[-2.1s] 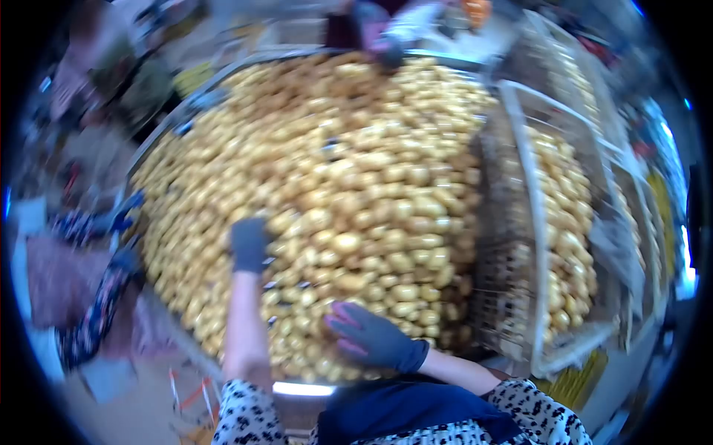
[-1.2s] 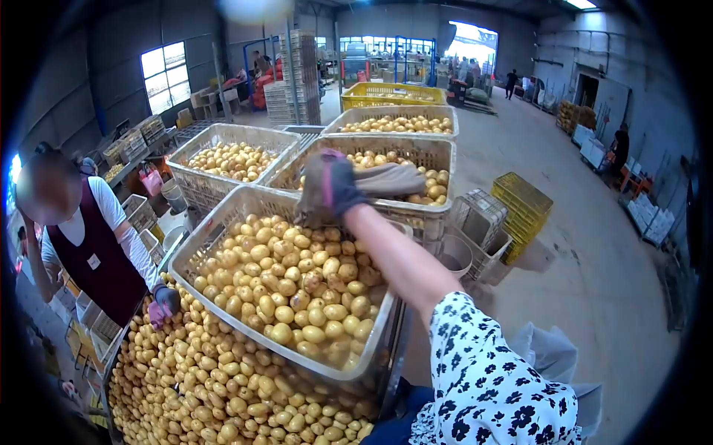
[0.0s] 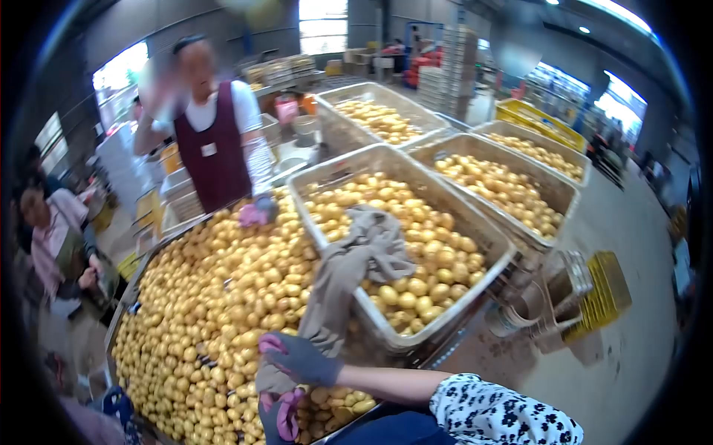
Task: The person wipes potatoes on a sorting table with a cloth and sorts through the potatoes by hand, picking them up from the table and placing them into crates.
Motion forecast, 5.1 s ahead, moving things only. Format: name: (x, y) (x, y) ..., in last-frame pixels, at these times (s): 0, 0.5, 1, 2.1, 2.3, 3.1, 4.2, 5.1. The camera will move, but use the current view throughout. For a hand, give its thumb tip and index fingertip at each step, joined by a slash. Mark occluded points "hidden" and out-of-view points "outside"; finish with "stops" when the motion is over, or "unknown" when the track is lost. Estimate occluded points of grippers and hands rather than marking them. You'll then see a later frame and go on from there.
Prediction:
grey cloth: (343, 273) (340, 291) (368, 272) (408, 241) stops
left hand: (286, 397)/(287, 386) (283, 407)/(284, 395) (268, 423)/(254, 415) (271, 439)/(253, 435) stops
right hand: (262, 358)/(259, 343) (284, 382)/(274, 369) (336, 273)/(329, 254) (325, 352)/(313, 341) (333, 348)/(319, 337) (333, 348)/(323, 335) (331, 351)/(322, 343) (332, 348)/(321, 337)

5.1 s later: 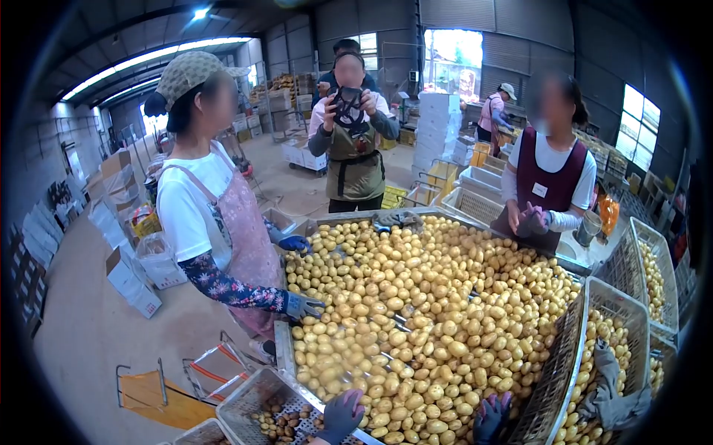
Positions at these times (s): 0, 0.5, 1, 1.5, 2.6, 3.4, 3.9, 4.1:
right hand: (482, 411)/(488, 398) (479, 412)/(485, 400) (481, 412)/(485, 403) (482, 412)/(485, 405) (480, 410)/(481, 413) (476, 405)/(482, 403) (467, 411)/(470, 403) (467, 411)/(470, 403)

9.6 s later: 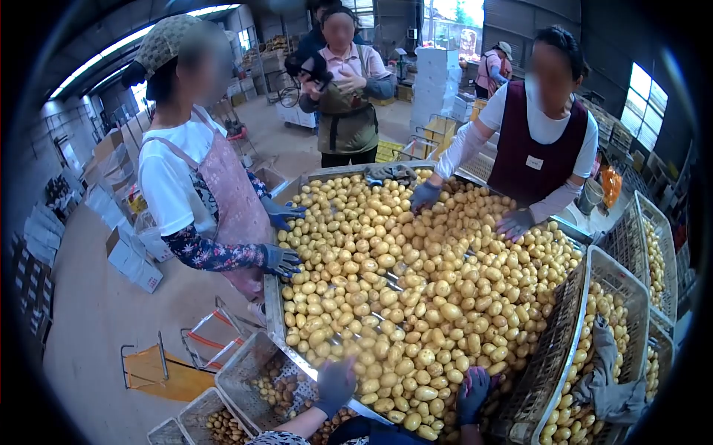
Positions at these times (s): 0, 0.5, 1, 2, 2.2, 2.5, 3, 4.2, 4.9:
left hand: (352, 372)/(353, 359) (351, 371)/(353, 358) (351, 372)/(353, 359) (358, 371)/(352, 354) (396, 379)/(389, 355) (386, 324)/(374, 301) (372, 302)/(375, 288) (433, 366)/(430, 343) (393, 329)/(389, 316)

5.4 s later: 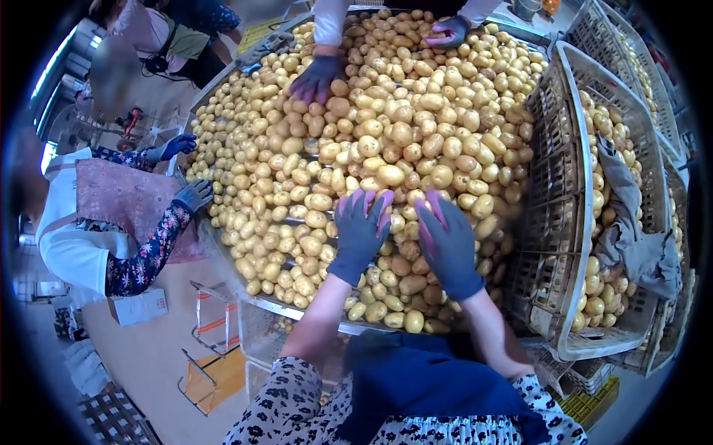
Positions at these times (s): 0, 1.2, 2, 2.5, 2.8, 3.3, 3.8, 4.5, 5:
handful of small yellow potatoes: hidden hidden hidden hidden hidden hidden hidden (350, 294) (233, 328)
left hand: (385, 218)/(384, 194) (411, 265)/(409, 243) (320, 313)/(335, 306) (282, 326)/(275, 318) (346, 252)/(341, 235) (365, 288)/(372, 284) (359, 274)/(361, 267) (340, 277)/(364, 279) (222, 328)/(229, 321)
right hand: (426, 227)/(422, 203) (462, 281)/(463, 258) (412, 301)/(412, 276) (423, 282)/(425, 273) (423, 294)/(426, 283) (405, 307)/(401, 303) (416, 270)/(410, 257) (418, 285)/(418, 268) (383, 309)/(380, 294)

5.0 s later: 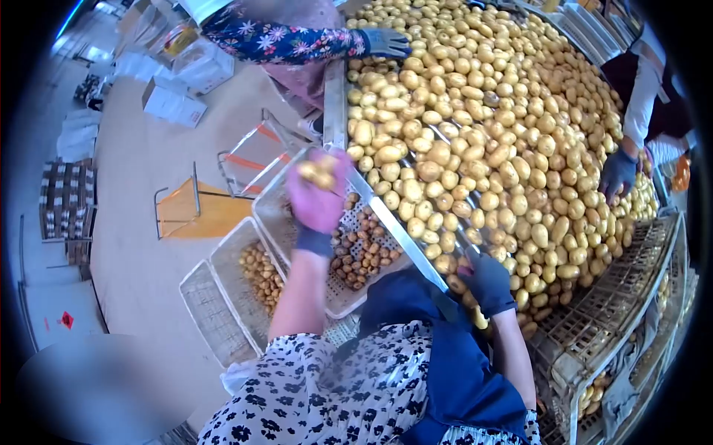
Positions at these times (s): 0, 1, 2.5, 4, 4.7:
left hand: (303, 163)/(323, 163) (285, 264)/(287, 264) (506, 220)/(518, 196) (526, 152)/(532, 142) (496, 204)/(506, 187)
right hand: (459, 268)/(465, 254) (485, 266)/(490, 250) (495, 259)/(502, 253) (501, 229)/(505, 234) (541, 180)/(541, 172)

